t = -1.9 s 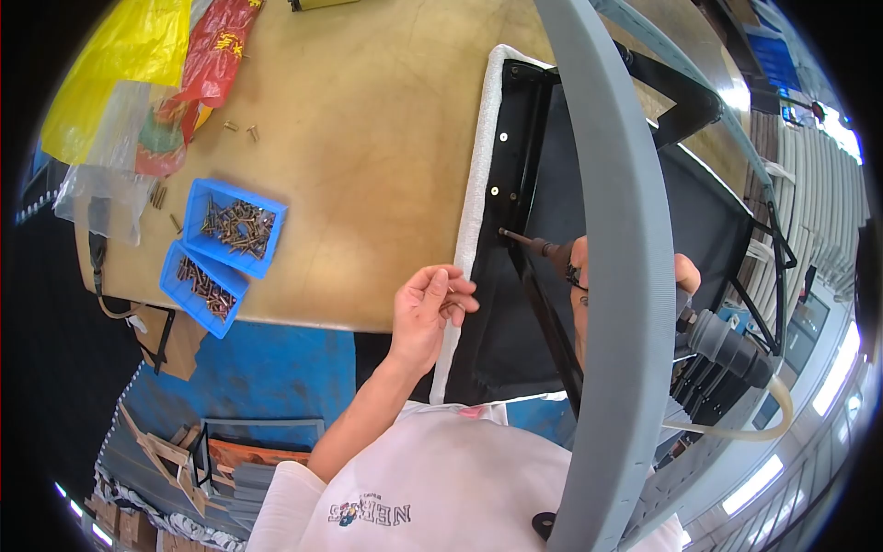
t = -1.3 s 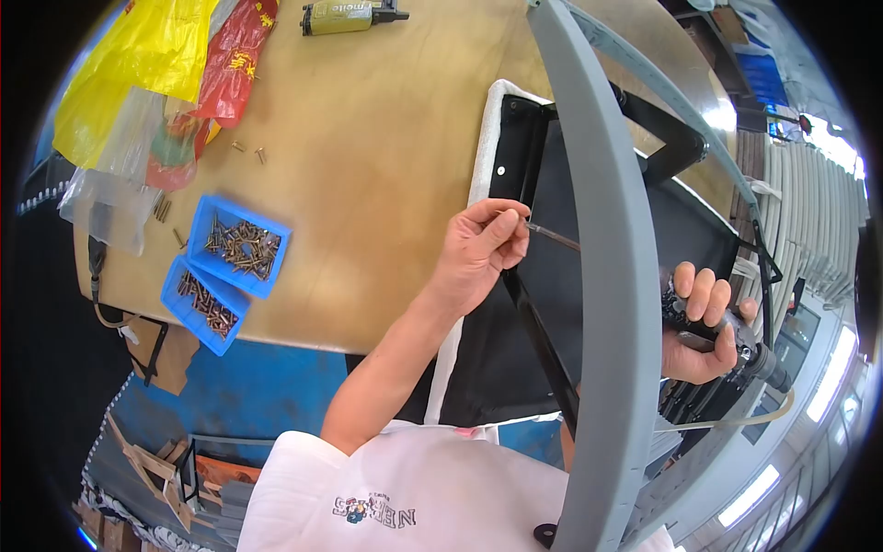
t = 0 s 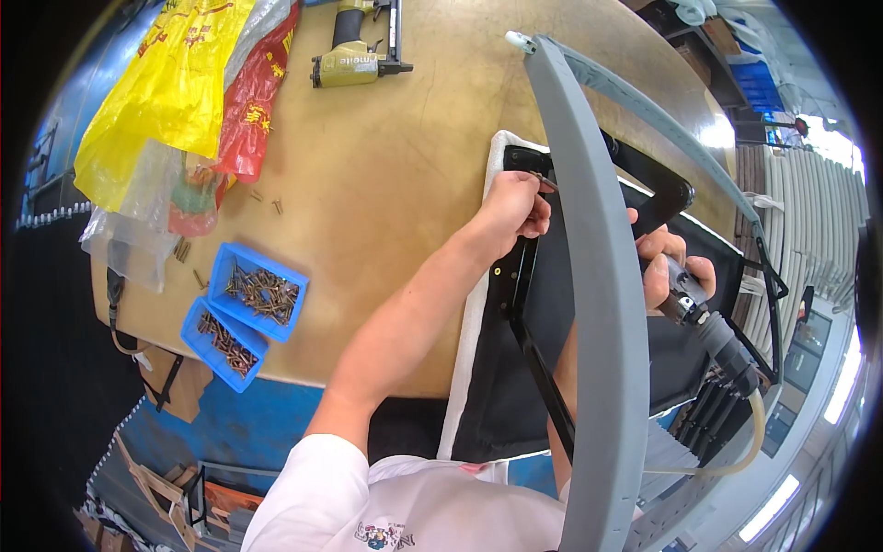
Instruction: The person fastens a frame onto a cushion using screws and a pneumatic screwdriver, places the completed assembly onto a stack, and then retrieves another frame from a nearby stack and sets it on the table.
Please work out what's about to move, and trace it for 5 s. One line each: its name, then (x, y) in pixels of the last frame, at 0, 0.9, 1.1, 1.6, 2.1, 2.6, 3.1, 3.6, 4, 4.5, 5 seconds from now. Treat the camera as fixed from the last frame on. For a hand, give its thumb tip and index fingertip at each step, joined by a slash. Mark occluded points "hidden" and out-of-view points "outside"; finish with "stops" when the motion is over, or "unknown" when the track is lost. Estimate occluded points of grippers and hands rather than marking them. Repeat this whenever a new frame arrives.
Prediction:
pneumatic screwdriver with air hose: (676, 290) (658, 270) (655, 271) (680, 357) (681, 363) (665, 347) (664, 336) (655, 323) (663, 315) (673, 359) (674, 383)
handful of brass screws: hidden hidden hidden hidden hidden hidden hidden hidden hidden (229, 290) (217, 324)
brass screw: hidden hidden hidden (507, 273) (525, 279) (523, 240) (516, 239) (496, 245) hidden hidden hidden
left hand: (532, 182)/(548, 189) (448, 240)/(463, 239) (437, 260)/(455, 264) (493, 269)/(504, 272) (517, 269)/(527, 275) (523, 248)/(545, 254) (516, 266)/(534, 269) (336, 345)/(326, 320) (256, 320)/(232, 289) (238, 292)/(234, 287) (205, 300)/(212, 310)
right hand: (663, 253)/(701, 257) (653, 236)/(690, 238) (661, 235)/(695, 237) (693, 356)/(714, 325) (693, 363)/(716, 334) (634, 336)/(684, 314) (634, 303)/(676, 300) (654, 301)/(643, 307) (661, 300)/(661, 285) (713, 375)/(725, 369) (705, 394)/(701, 392)

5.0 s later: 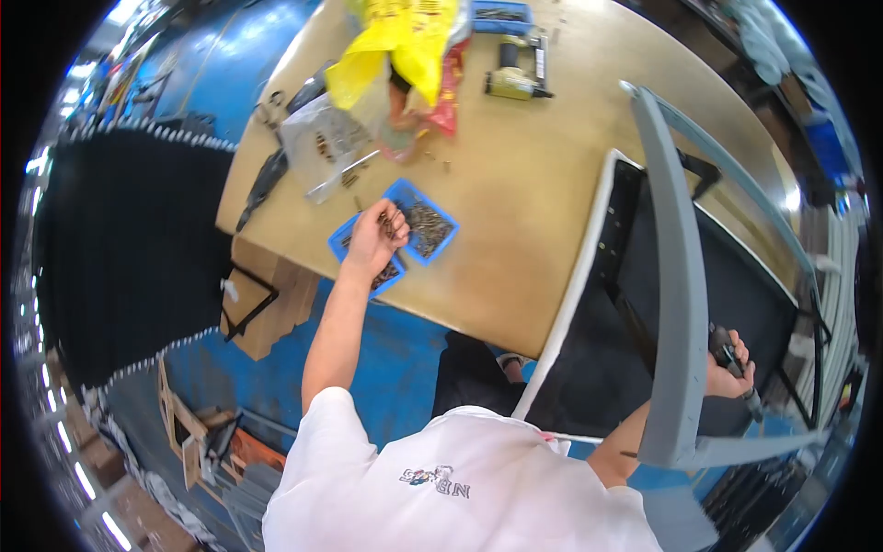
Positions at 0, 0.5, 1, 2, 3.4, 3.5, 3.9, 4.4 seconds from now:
pneumatic screwdriver with air hose: (724, 351) (673, 457) outside (707, 546) (788, 457) (788, 454) (787, 442) (785, 440)
handful of brass screws: (388, 225) (408, 217) (629, 450) hidden hidden hidden (755, 429) (761, 413)
left hand: (385, 205)/(388, 213) (409, 193)/(420, 193) (643, 435)/(641, 445) (747, 425)/(746, 421) (749, 431)/(751, 429) (752, 428)/(754, 425) (757, 423)/(759, 422) (764, 402)/(768, 399)
right hand: (749, 362)/(746, 360) (686, 471)/(683, 469) outside outside (795, 461)/(799, 457) (795, 458)/(800, 453) (796, 447)/(801, 439) (789, 445)/(797, 440)

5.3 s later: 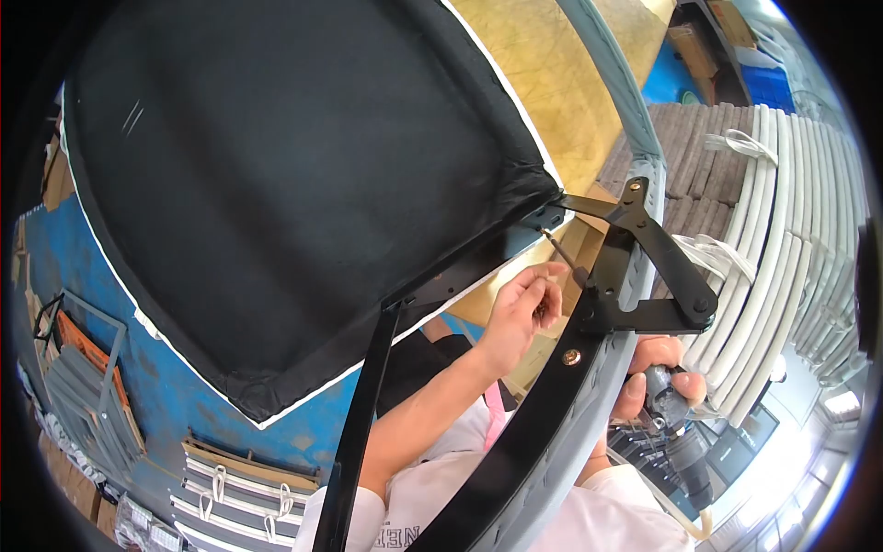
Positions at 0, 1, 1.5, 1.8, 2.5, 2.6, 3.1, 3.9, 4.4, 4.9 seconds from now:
pneumatic screwdriver with air hose: (662, 396) (676, 364) (678, 359) (684, 350) (660, 407) (655, 420) (619, 458) (585, 468) (634, 429) (664, 423)
handful of brass screws: (542, 309) (480, 318) (477, 318) (471, 336) (480, 354) (475, 356) (467, 340) (426, 374) (429, 356) (486, 343)
left hand: (544, 271)/(564, 269) (482, 288)/(492, 279) (478, 286)/(489, 279) (468, 301)/(483, 307) (477, 330)/(488, 331) (472, 330)/(486, 332) (455, 302)/(489, 295) (417, 342)/(436, 349) (425, 325)/(438, 321) (487, 314)/(500, 319)
right hand: (646, 378)/(667, 374) (672, 349)/(703, 338) (674, 340)/(701, 326) (684, 344)/(719, 327) (686, 415)/(700, 383) (675, 429)/(694, 395) (594, 456)/(631, 420) (587, 462)/(627, 421) (614, 436)/(654, 400) (683, 440)/(708, 405)

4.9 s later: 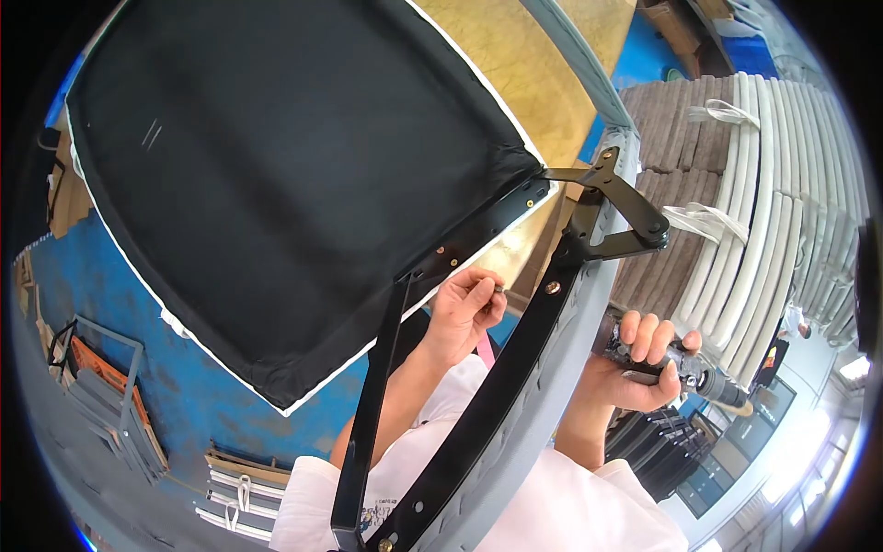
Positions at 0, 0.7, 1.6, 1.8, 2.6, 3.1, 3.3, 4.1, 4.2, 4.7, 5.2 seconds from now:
pneumatic screwdriver with air hose: (657, 359) (647, 355) (658, 317) (678, 338) (682, 293) (670, 294) (666, 295) (648, 346) (648, 348) (609, 400) (577, 407)
handful of brass screws: (487, 302) (509, 278) (484, 299) (504, 283) (551, 223) (516, 283) (497, 301) (456, 319) (453, 324) (437, 319) (438, 321)
left hand: (485, 276)/(497, 280) (502, 240)/(523, 237) (476, 264)/(488, 268) (501, 250)/(513, 252) (544, 186)/(560, 189) (521, 253)/(529, 241) (498, 263)/(509, 255) (450, 302)/(460, 300) (447, 315)/(454, 313) (421, 291)/(446, 288) (423, 293)/(446, 279)
right hand: (676, 373)/(697, 338) (631, 340)/(666, 321) (659, 312)/(683, 289) (692, 342)/(712, 314) (678, 274)/(711, 263) (660, 274)/(693, 264) (653, 272)/(686, 265) (659, 353)/(674, 313) (655, 357)/(670, 314) (592, 421)/(622, 374) (552, 382)/(571, 334)

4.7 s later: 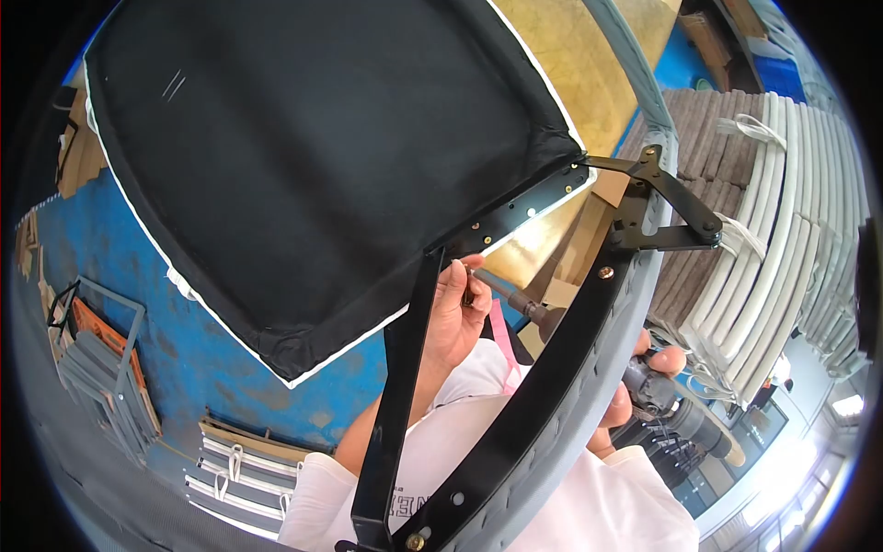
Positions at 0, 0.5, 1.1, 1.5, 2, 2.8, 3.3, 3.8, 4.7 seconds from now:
pneumatic screwdriver with air hose: (648, 392) (616, 396) (626, 373) (624, 368) (672, 356) (676, 345) (670, 341) (662, 332) (635, 404)
handful of brass screws: (468, 297) (468, 299) hidden hidden hidden (529, 254) (525, 259) hidden hidden
left hand: (455, 266)/(480, 265) (455, 268)/(479, 256) (440, 306)/(446, 291) (417, 300)/(428, 290) (456, 277)/(467, 272) (525, 217)/(549, 216) (519, 222)/(543, 226) (416, 288)/(429, 294) (502, 202)/(493, 183)
right hand: (630, 412)/(664, 367) (592, 370)/(617, 322) (562, 340)/(572, 295) (558, 335)/(562, 289) (677, 366)/(695, 326) (664, 337)/(693, 321) (652, 326)/(680, 315) (637, 317)/(664, 315) (649, 397)/(657, 395)

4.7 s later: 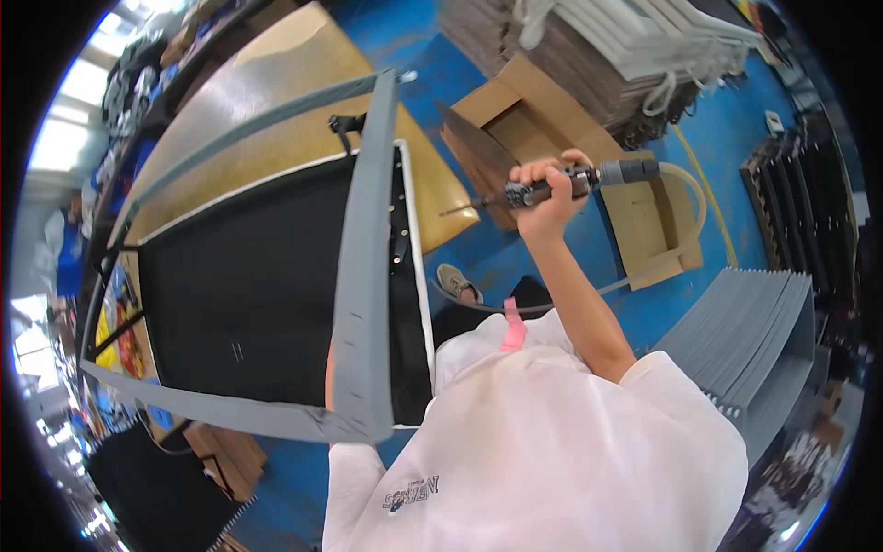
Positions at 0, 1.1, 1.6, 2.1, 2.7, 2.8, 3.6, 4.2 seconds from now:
pneumatic screwdriver with air hose: (555, 186) (528, 493) (372, 538) (226, 482) (147, 401) (148, 399) (138, 401) hidden
left hand: (380, 228)/(374, 226) (402, 465)/(403, 464) (364, 542)/(360, 530) (238, 501)/(235, 492) (152, 420)/(151, 417) (153, 417)/(152, 415) (150, 392)/(149, 390) (113, 402)/(100, 402)
right hand: (549, 170)/(570, 155) (539, 476)/(536, 478) (381, 549)/(378, 531) (253, 530)/(241, 523) (194, 452)/(189, 439) (194, 447)/(191, 435) (188, 444)/(187, 433) (275, 434)/(288, 428)

